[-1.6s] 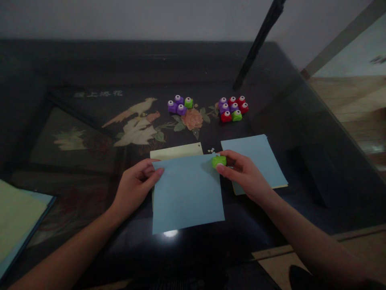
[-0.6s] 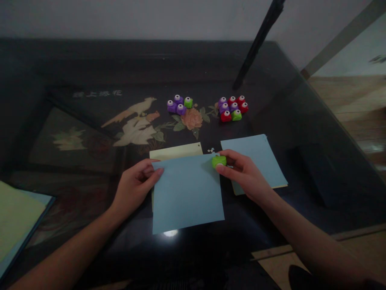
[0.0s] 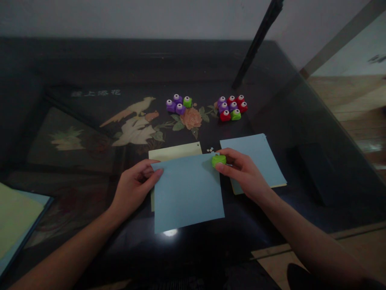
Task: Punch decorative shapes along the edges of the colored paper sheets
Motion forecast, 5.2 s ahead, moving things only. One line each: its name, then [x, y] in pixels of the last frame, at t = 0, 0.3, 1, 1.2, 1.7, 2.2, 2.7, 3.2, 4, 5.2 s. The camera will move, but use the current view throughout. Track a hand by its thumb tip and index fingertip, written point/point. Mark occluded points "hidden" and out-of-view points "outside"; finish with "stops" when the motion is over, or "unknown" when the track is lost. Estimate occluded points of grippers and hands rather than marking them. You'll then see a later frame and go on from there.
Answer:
light blue paper sheet: [188, 190] [190, 186] [191, 184] [191, 185] [188, 182] [184, 181] [184, 184] [183, 188] [185, 187] [241, 161]
green craft punch: [219, 161] [219, 159] [219, 158] [219, 159] [220, 156] [226, 149] [228, 144] [249, 115] stops
left hand: [164, 171]/[163, 168] [165, 173]/[164, 176] [168, 174]/[170, 174] [168, 173]/[169, 173] [165, 170]/[169, 166] [162, 167]/[163, 164] [161, 166]/[164, 159] [160, 167]/[166, 159] [164, 167]/[167, 162] [205, 143]/[202, 154]
right hand: [214, 166]/[214, 157] [215, 165]/[214, 156] [214, 162]/[213, 154] [214, 162]/[214, 155] [216, 158]/[215, 153] [226, 149]/[220, 142] [231, 142]/[227, 138] [249, 111]/[248, 112] [243, 110]/[248, 112] [256, 145]/[254, 143]

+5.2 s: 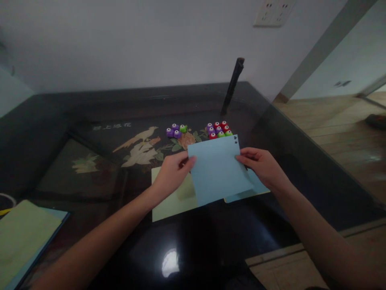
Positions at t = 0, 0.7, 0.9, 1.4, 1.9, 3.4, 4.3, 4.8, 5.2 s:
light blue paper sheet: [218, 168] [240, 169] [239, 170] [240, 172] [233, 175] stops
pale green paper sheet: [176, 196] [176, 196] [176, 196] [176, 196] [176, 196] [176, 196] [175, 185] [171, 176] [173, 171]
left hand: [194, 158]/[193, 166] [216, 158]/[220, 152] [216, 160]/[220, 155] [213, 157]/[217, 150] [213, 159]/[217, 155] [161, 180]/[159, 168] [156, 167]/[156, 167] [157, 167]/[160, 169] [159, 166]/[161, 169]
right hand: [234, 157]/[234, 156] [252, 162]/[251, 161] [251, 163]/[251, 160] [253, 161]/[253, 156] [253, 160]/[252, 157] [190, 170]/[188, 160] [190, 157]/[190, 158] [192, 146]/[194, 147] [195, 137]/[194, 141]

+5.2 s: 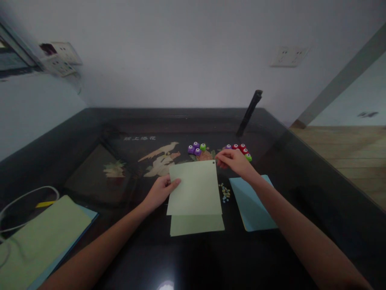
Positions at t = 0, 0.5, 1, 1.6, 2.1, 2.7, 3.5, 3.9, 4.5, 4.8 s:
pale green paper sheet: [194, 188] [193, 188] [194, 188] [194, 188] [196, 192] [200, 221] [201, 223] stops
purple craft punch: [198, 151] [198, 151] [198, 151] [199, 152] [234, 175] [235, 193] stops
left hand: [182, 181]/[181, 184] [182, 181]/[181, 184] [182, 182]/[182, 184] [182, 181]/[181, 185] [182, 184]/[181, 188] [186, 208]/[181, 216] [185, 210]/[181, 219] [185, 210]/[180, 220] [185, 211]/[182, 218] [185, 211]/[180, 222]
right hand: [216, 157]/[214, 160] [203, 148]/[200, 144] [203, 151]/[199, 145] [199, 155]/[198, 151] [230, 179]/[228, 170] [227, 201]/[225, 190] [231, 194]/[227, 193] [232, 192]/[228, 194] [232, 194]/[228, 193] [231, 197]/[227, 193]

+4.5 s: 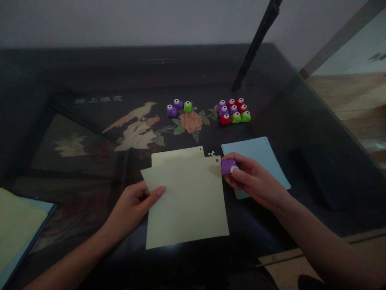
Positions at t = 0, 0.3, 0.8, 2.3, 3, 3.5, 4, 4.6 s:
pale green paper sheet: [186, 201] [187, 202] [188, 201] [190, 203] [190, 203] [190, 203] [191, 197] [192, 194]
left hand: [166, 191]/[164, 197] [167, 191]/[163, 201] [167, 192]/[165, 202] [168, 194]/[167, 203] [169, 195]/[169, 203] [169, 195]/[167, 206] [171, 194]/[170, 202] [171, 194]/[163, 207]
right hand: [226, 170]/[221, 166] [224, 173]/[219, 166] [218, 170]/[214, 166] [217, 174]/[218, 168] [217, 173]/[220, 170] [217, 173]/[218, 168] [218, 167]/[218, 164] [218, 163]/[218, 161]

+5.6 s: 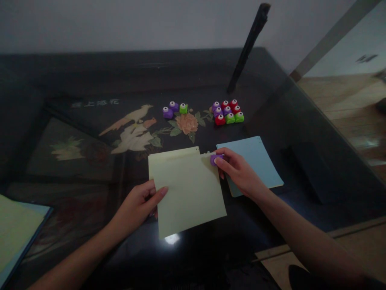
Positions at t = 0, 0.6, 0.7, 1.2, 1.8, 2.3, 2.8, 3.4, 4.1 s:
pale green paper sheet: [188, 192] [184, 188] [179, 188] [172, 181] [173, 182] [173, 183] [175, 185] [176, 185] [174, 177]
purple craft punch: [217, 160] [219, 155] [219, 154] [225, 152] [230, 150] [229, 128] [222, 127] stops
left hand: [169, 190]/[163, 201] [163, 185]/[158, 197] [159, 184]/[155, 194] [153, 180]/[153, 185] [154, 181]/[156, 182] [154, 182]/[158, 182] [155, 181]/[159, 182] [157, 181]/[161, 183] [153, 176]/[157, 178]
right hand: [212, 158]/[212, 159] [219, 152]/[210, 153] [220, 150]/[212, 154] [230, 143]/[218, 151] [235, 137]/[219, 151] [226, 126]/[230, 123] [221, 123]/[224, 124] [219, 126]/[227, 123] [207, 150]/[209, 153]

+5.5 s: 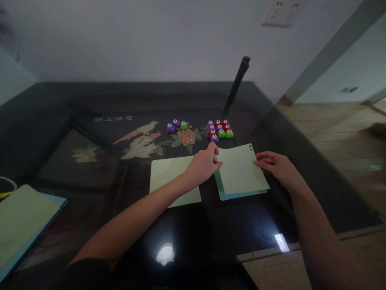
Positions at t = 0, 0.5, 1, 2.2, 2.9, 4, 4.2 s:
left hand: [219, 164]/[218, 156] [216, 171]/[216, 164] [216, 171]/[217, 165] [213, 147]/[213, 149] [154, 162]/[156, 158] [157, 172]/[155, 154] [154, 164]/[152, 150]
right hand: [252, 162]/[254, 158] [250, 164]/[252, 161] [251, 165]/[252, 160] [249, 158]/[251, 159] [195, 162]/[197, 157] [189, 155]/[192, 154] [189, 151]/[194, 150]

